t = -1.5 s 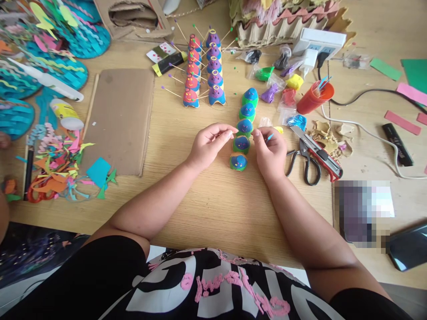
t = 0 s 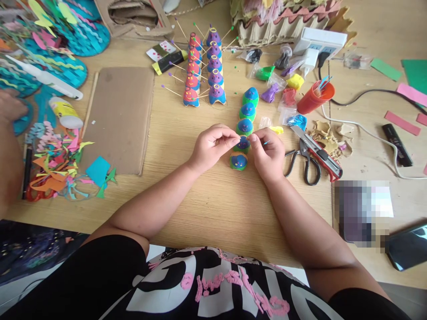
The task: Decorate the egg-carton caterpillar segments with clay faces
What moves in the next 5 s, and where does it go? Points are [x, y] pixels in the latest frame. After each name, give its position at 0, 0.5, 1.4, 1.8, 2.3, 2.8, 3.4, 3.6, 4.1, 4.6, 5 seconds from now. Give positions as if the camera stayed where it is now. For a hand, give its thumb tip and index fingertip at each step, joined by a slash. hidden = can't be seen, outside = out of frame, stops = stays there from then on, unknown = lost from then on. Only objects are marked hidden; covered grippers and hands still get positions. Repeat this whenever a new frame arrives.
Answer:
thin blue sculpting tool: [264, 144] [261, 148] [264, 146] [265, 145] [265, 144] [266, 140] [268, 141] [268, 142] [267, 139] [268, 139] [271, 137]
tiny yellow clay strip: [240, 139] [240, 138] [238, 137] [237, 130] [237, 134] [237, 135] stops
left hand: [241, 139]/[239, 141] [244, 145]/[241, 142] [239, 136]/[237, 140] [235, 130]/[236, 130] [237, 133]/[234, 133] [236, 133]/[236, 134] [240, 138]/[239, 135] [239, 136]/[240, 135] [235, 129]/[237, 135] [239, 137]/[239, 133] [239, 136]/[235, 137]
right hand: [250, 134]/[248, 144] [242, 140]/[241, 149] [247, 135]/[244, 145] [249, 133]/[246, 143] [249, 133]/[246, 142] [249, 132]/[247, 137] [255, 131]/[248, 141] [254, 132]/[248, 139] [251, 130]/[249, 137] [251, 130]/[250, 137] [262, 128]/[256, 137]

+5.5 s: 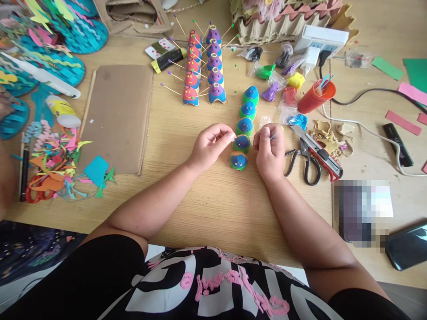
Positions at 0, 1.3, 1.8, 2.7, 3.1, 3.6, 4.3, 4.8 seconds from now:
thin blue sculpting tool: [272, 137] [276, 133] [267, 141] [262, 144] [268, 140] [264, 136] [270, 135] [264, 139]
tiny yellow clay strip: [236, 138] [240, 141] [243, 143] [240, 143] [244, 139] hidden hidden hidden
left hand: [237, 133]/[234, 138] [241, 140]/[236, 142] [243, 143]/[237, 143] [240, 142]/[240, 143] [231, 139]/[237, 132] [228, 138]/[232, 128] [234, 128]/[231, 123] [233, 128]/[233, 125]
right hand: [266, 127]/[258, 138] [261, 124]/[256, 126] [245, 137]/[247, 143] [238, 142]/[240, 145] [244, 134]/[245, 140] [242, 133]/[247, 141] [250, 131]/[252, 135] [241, 136]/[247, 139]

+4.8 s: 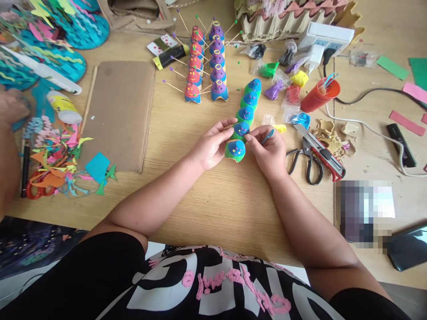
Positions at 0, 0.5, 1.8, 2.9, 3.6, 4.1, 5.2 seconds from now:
thin blue sculpting tool: [268, 137] [268, 137] [268, 133] [273, 130] [273, 135] [274, 131] [270, 132]
right hand: [244, 134]/[250, 138] [244, 135]/[250, 138] [244, 136]/[254, 138] [260, 127]/[258, 135] [300, 118]/[262, 133] [268, 123]/[261, 139] [261, 125]/[258, 139]

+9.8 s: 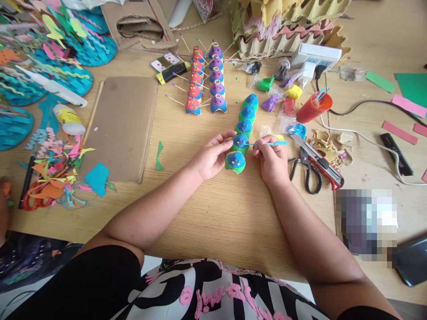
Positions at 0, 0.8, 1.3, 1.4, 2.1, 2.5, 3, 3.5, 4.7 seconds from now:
right hand: [258, 137]/[258, 150] [259, 136]/[260, 150] [258, 136]/[260, 150] [258, 136]/[259, 150] [258, 136]/[260, 150] [261, 140]/[262, 154] [256, 144]/[255, 158] stops

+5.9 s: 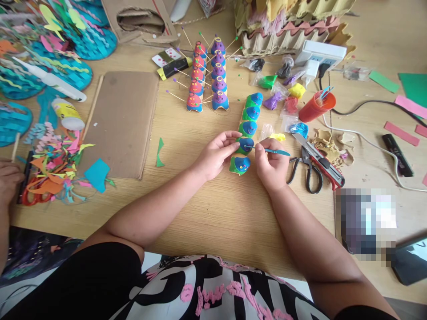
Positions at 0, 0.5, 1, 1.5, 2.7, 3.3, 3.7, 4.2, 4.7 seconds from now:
thin blue sculpting tool: [269, 150] [270, 150] [270, 151] [268, 150] [275, 142] [272, 144] [269, 144] [259, 137] [219, 141]
left hand: [245, 142]/[239, 136] [245, 142]/[239, 136] [245, 143]/[239, 136] [244, 142]/[239, 136] [240, 139]/[236, 131] [235, 143]/[241, 139] [234, 141]/[238, 140] [239, 139]/[235, 142] [213, 109]/[215, 124]
right hand: [257, 143]/[256, 155] [258, 143]/[257, 155] [257, 143]/[256, 155] [257, 143]/[256, 156] [268, 132]/[266, 147] [263, 136]/[259, 148] [259, 137]/[258, 149] [260, 139]/[253, 148] [260, 136]/[263, 132]

